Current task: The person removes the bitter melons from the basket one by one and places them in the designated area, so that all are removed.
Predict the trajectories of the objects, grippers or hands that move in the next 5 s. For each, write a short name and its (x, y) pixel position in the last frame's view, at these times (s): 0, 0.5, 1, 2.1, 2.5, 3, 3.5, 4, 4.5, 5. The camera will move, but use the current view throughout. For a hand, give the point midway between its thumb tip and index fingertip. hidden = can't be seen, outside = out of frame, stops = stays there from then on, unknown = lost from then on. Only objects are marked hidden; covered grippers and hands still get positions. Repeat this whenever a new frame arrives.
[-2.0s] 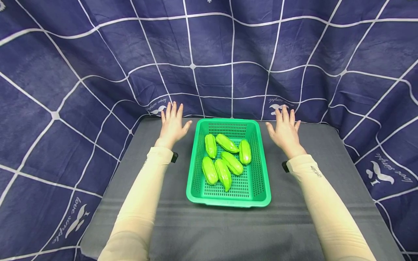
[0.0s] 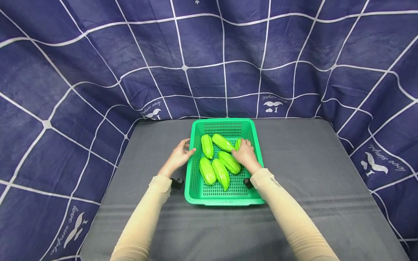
green bitter melon: (240, 146) (241, 147) (239, 148) (259, 128) (277, 137) (275, 147) (273, 150) stops
right hand: (236, 143) (238, 149) (237, 150) (259, 128) (278, 137) (276, 148) (275, 151) (273, 147) (269, 133) (240, 127)

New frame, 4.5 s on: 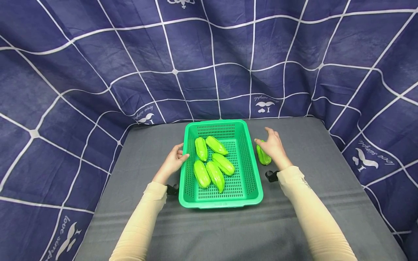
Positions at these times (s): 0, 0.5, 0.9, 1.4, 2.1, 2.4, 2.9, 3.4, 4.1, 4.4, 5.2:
green bitter melon: (216, 146) (216, 146) (216, 146) (216, 146) (216, 146) (216, 146) (217, 138) (245, 125) (275, 138) (277, 146) (277, 151)
right hand: (261, 133) (231, 128) (218, 138) (218, 146) (218, 148) (218, 148) (221, 140) (251, 129) (281, 143) (283, 152) (282, 156)

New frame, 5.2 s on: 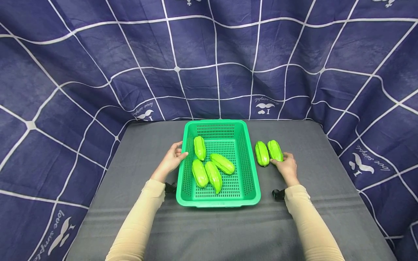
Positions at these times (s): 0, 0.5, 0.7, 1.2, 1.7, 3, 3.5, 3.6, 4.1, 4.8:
green bitter melon: (223, 164) (223, 164) (223, 164) (223, 164) (223, 164) (223, 163) (222, 156) (223, 151) (252, 130) (289, 143)
right hand: (280, 158) (283, 151) (281, 141) (255, 128) (227, 140) (222, 164) (222, 156) (224, 151) (254, 132) (294, 145)

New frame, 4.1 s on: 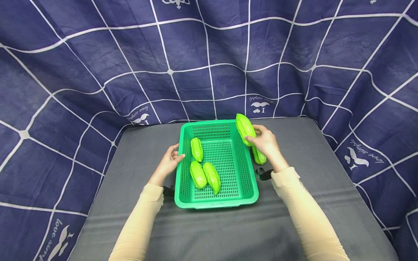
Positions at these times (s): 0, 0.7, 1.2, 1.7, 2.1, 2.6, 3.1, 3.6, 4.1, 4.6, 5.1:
green bitter melon: (246, 129) (284, 141) (285, 152) (282, 154) stops
green bitter melon: (212, 178) (212, 178) (212, 178) (212, 178) (212, 178) (212, 178) (212, 178) (212, 178) (212, 178) (212, 177) (215, 161)
right hand: (249, 131) (289, 142) (291, 154) (288, 155) (290, 152) (270, 132) (233, 135) (207, 158) (206, 171) (207, 173) (214, 156)

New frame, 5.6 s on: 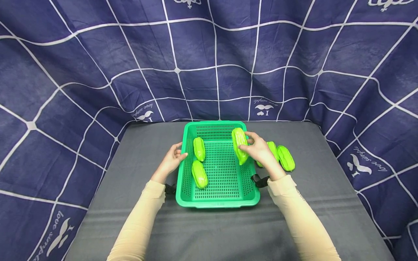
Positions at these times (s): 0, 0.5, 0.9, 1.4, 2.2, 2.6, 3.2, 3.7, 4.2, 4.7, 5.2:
green bitter melon: (240, 145) (264, 155) (267, 175) (267, 185) stops
right hand: (242, 139) (267, 150) (269, 170) (270, 180) (269, 179) (268, 169) (237, 149) (210, 155) (198, 166) (196, 171) (196, 174)

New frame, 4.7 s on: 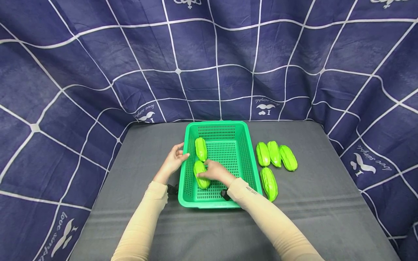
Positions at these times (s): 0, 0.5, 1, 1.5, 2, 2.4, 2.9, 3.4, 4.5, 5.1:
green bitter melon: (202, 175) (202, 174) (204, 171) (215, 158) (239, 145) (263, 149) (279, 165) (284, 179) (283, 184) (287, 182)
right hand: (198, 172) (198, 174) (201, 170) (214, 157) (241, 144) (265, 147) (283, 165) (288, 178) (288, 177) (269, 150)

